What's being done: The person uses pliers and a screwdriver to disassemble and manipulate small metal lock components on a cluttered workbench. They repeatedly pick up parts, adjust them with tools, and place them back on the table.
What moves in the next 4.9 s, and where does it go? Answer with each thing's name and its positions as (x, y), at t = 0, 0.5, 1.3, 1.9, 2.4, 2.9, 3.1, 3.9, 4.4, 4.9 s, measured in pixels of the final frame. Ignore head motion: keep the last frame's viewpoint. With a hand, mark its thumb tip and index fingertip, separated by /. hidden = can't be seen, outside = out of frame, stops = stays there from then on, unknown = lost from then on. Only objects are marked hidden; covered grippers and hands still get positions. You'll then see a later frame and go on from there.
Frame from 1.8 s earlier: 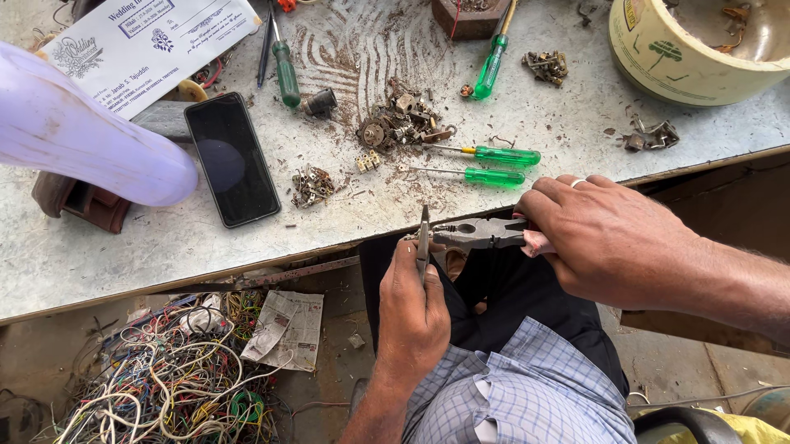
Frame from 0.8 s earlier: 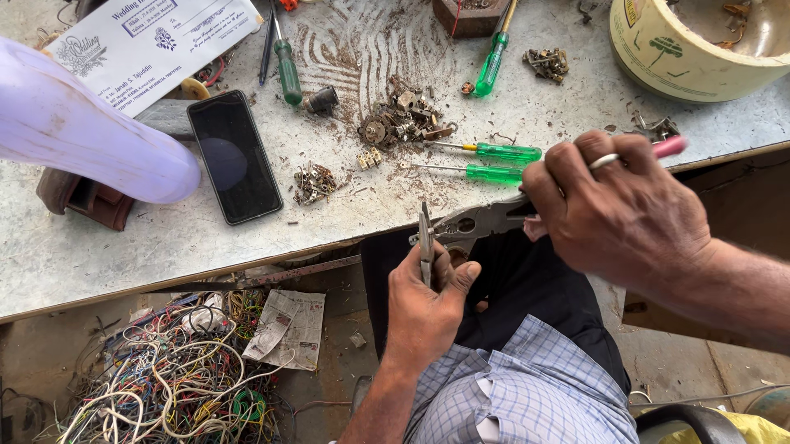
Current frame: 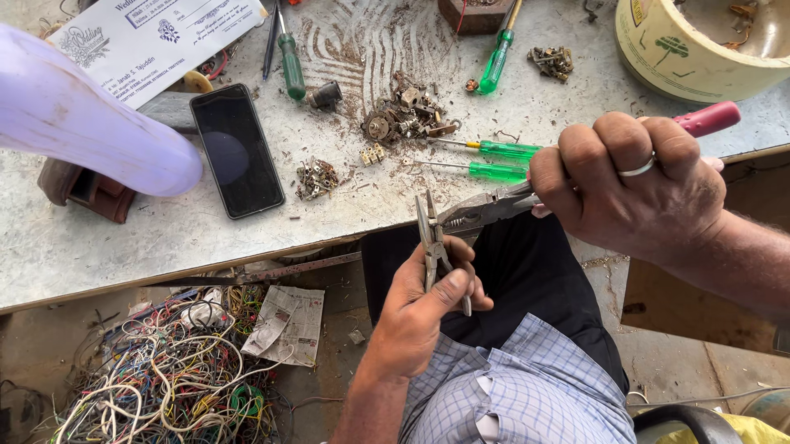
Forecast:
pink-handled combination pliers: (555, 187) (552, 190) (546, 195) (545, 206) (538, 213) (535, 213) (540, 211) (548, 214) (552, 192) (511, 273)
grey needle-nose pliers: (434, 247) (430, 245) (428, 244) (428, 243) (425, 242) (426, 244) (430, 242) (430, 244) (434, 250) (415, 252)
small metal lock part: (441, 226) (438, 220) (433, 216) (433, 221) (431, 226) (426, 228) (432, 226) (436, 233) (440, 243) (411, 242)
left hand: (462, 269)/(470, 255) (455, 271)/(465, 234) (448, 275)/(455, 228) (446, 268)/(458, 233) (445, 264)/(457, 241) (450, 279)/(454, 244) (448, 279)/(458, 242) (491, 272)/(458, 275) (494, 274)/(455, 287) (438, 251)/(424, 275)
right hand: (549, 157)/(565, 152) (535, 184)/(565, 157) (527, 199)/(561, 159) (540, 204)/(564, 173) (532, 204)/(557, 174) (524, 216)/(559, 177) (536, 207)/(562, 181) (540, 215)/(567, 177) (552, 155)/(552, 153) (503, 295)/(507, 298)

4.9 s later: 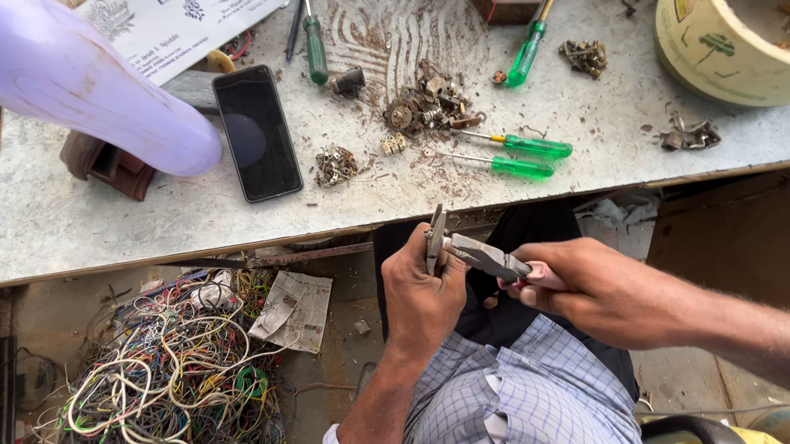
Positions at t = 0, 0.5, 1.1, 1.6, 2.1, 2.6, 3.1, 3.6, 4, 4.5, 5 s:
pink-handled combination pliers: (531, 271) (540, 258) (558, 267) (559, 272) (559, 272) (562, 279) (568, 247) (561, 220) (562, 253) (578, 131) (574, 125)
grey needle-nose pliers: (434, 244) (437, 247) (451, 263) (451, 262) (452, 264) (460, 271) (463, 258) (448, 244) (449, 250) (434, 248) (427, 244)
small metal lock part: (431, 234) (433, 239) (446, 255) (448, 253) (448, 255) (458, 263) (459, 250) (442, 235) (444, 242) (429, 239) (420, 235)
left hand: (457, 245)/(442, 268) (461, 247)/(446, 269) (473, 260)/(449, 286) (470, 265)/(451, 286) (469, 264)/(456, 283) (479, 271)/(466, 284) (481, 257)/(473, 274) (478, 249)/(465, 270) (474, 250)/(467, 265) (464, 250)/(441, 274) (456, 249)/(438, 273)
right hand: (522, 293)/(525, 296) (528, 274)/(541, 282) (548, 290)/(587, 306) (550, 300)/(577, 315) (549, 302)/(580, 319) (557, 318)/(575, 313) (578, 247)/(583, 236) (549, 209)/(567, 162) (553, 263)/(535, 218) (565, 160)/(583, 111) (562, 156)/(569, 106)

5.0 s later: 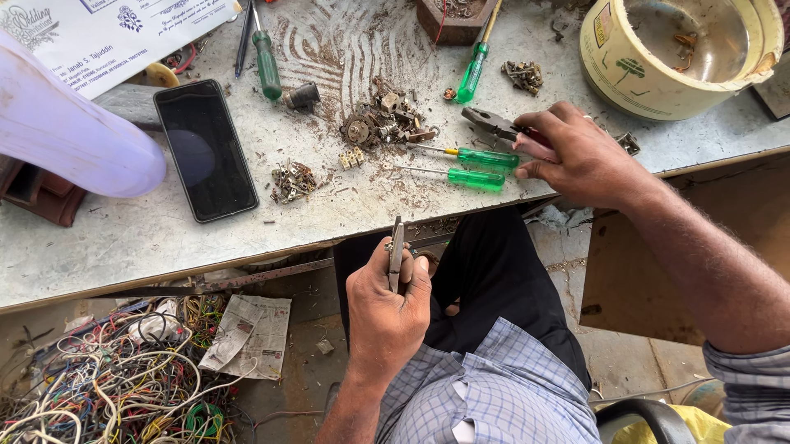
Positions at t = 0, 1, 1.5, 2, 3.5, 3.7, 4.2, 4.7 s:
pink-handled combination pliers: (523, 138) (500, 140) (498, 139) (512, 150) stops
grey needle-nose pliers: (396, 255) (392, 257) (393, 256) (380, 267) (437, 268) stops
small metal lock part: (389, 247) (385, 248) (387, 248) hidden (434, 258) stops
green screwdriver with yellow collar: (470, 155) (459, 161) stops
left hand: (425, 258)/(409, 284) (421, 260)/(406, 283) (425, 259)/(406, 284) (419, 267)/(403, 284) (461, 268)/(450, 278) (460, 268)/(452, 271) (463, 264)/(453, 271) (462, 264)/(454, 263)
right hand: (515, 166)/(517, 121) (490, 154)/(482, 150) (489, 149)/(488, 147) (560, 252)/(557, 242) (484, 273)/(484, 258) (469, 259)/(459, 253) (461, 268)/(457, 253) (457, 267)/(457, 248)

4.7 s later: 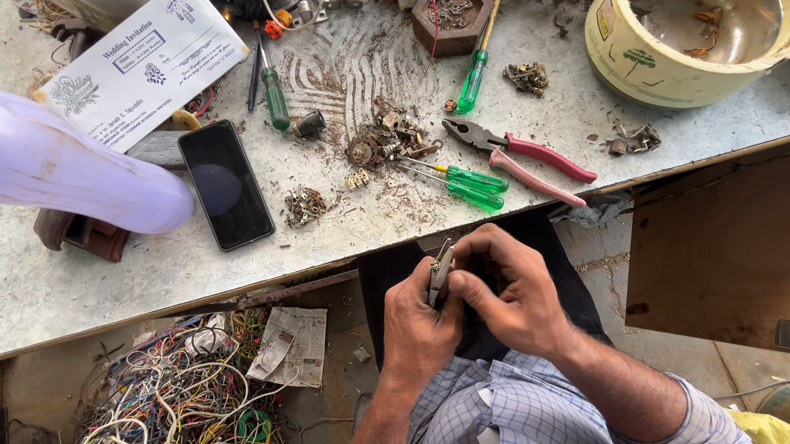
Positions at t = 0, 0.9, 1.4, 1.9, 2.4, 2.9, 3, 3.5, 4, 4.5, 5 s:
grey needle-nose pliers: (439, 274) (392, 273) (452, 283) (457, 284) (451, 285) (383, 268) (387, 272) (390, 277) (378, 270) stops
small metal lock part: (437, 265) (452, 268) (460, 269) (464, 262) (466, 231) (441, 239) (433, 249) (429, 256) stops
left hand: (464, 275)/(457, 274) (423, 276)/(409, 294) (491, 324)/(469, 324) (474, 312)/(494, 304) (459, 311)/(474, 305) (426, 263)/(416, 251) (431, 264)/(417, 249) (425, 264)/(422, 259) stops
right hand: (455, 280)/(456, 261) (494, 246)/(496, 239) (489, 269)/(461, 240) (474, 266)/(463, 243) (479, 238)/(473, 223) (453, 241)/(441, 230) (447, 251)/(439, 239) (445, 261)/(441, 253) (437, 261)/(433, 242) (439, 258)/(428, 247) (441, 260)/(428, 258)

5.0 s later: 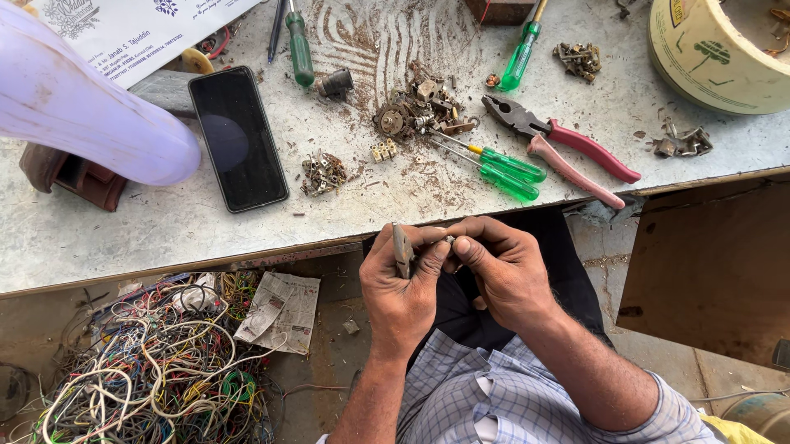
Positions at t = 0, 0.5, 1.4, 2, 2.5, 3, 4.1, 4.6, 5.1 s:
grey needle-nose pliers: (402, 253) (400, 244) (404, 239) (396, 230) (409, 248) (411, 249) (386, 243) (394, 249) (376, 252)
small metal lock part: (449, 239) (446, 239) (451, 245) (462, 235) (457, 244) (452, 247) (423, 238) stops
small green screwdriver: (491, 175) (491, 175) (491, 175) (491, 175) (491, 175) (491, 175) (508, 250) (511, 255) (503, 270)
left hand: (446, 245)/(443, 237) (436, 239)/(440, 235) (445, 248)/(448, 247) (422, 240)/(433, 254) (457, 256)/(454, 241) (453, 253)/(453, 246) (422, 238)/(425, 235) (422, 237)/(424, 230) (421, 244)/(418, 243)
right hand: (464, 244)/(448, 239) (461, 245)/(449, 239) (454, 255)/(458, 243) (470, 245)/(464, 235) (474, 244)/(456, 241) (461, 246)/(452, 249) (530, 254)/(514, 241) (535, 261)/(507, 248) (515, 277)/(507, 271)

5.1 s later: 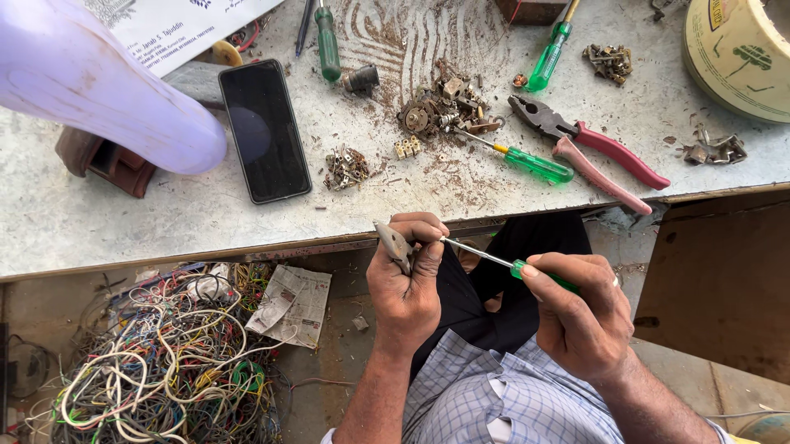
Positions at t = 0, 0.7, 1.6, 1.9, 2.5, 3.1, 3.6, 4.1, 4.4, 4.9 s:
grey needle-nose pliers: (396, 248) (405, 248) (396, 249) (392, 247) (386, 234) (381, 230) (385, 229) (381, 227) (374, 226) (385, 224)
small metal lock part: (441, 238) (446, 241) (433, 236) (427, 235) (422, 224) (420, 224) (422, 226) (418, 225) (419, 219) (427, 221)
small green screwdriver: (523, 270) (534, 270) (521, 248) (517, 240) (503, 225) (501, 221) (500, 219) (496, 213) (499, 169) (508, 181)
left hand: (441, 242)/(438, 240) (449, 243)/(448, 239) (439, 240)/(436, 237) (433, 238)/(429, 233) (422, 228)/(419, 221) (419, 227)/(418, 219) (417, 227)/(416, 220) (413, 225)/(416, 222) (414, 222)/(415, 220) (426, 225)/(424, 221)
right hand: (535, 278)/(529, 271) (545, 276)/(534, 270) (513, 255)/(523, 235) (506, 253)/(518, 224) (502, 237)/(497, 214) (496, 234)/(493, 204) (491, 235)/(493, 198) (494, 214)/(491, 210) (490, 176)/(492, 160) (441, 234)/(434, 219)

